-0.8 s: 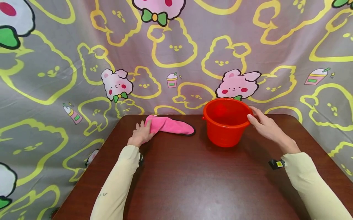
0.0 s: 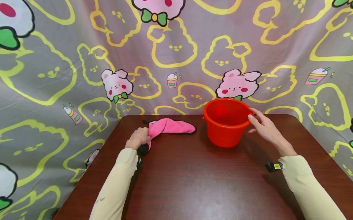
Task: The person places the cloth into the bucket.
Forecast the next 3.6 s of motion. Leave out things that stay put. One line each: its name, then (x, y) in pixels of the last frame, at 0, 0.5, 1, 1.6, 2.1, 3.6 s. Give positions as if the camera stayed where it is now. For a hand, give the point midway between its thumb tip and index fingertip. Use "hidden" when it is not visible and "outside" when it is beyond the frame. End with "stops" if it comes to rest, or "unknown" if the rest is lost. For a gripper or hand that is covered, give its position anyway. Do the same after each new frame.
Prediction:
pink cloth with black trim: (165, 127) (166, 123) (169, 115) (174, 105) (182, 96) (221, 117)
left hand: (148, 138) (151, 121) (155, 113) (161, 102) (169, 92) (212, 110)

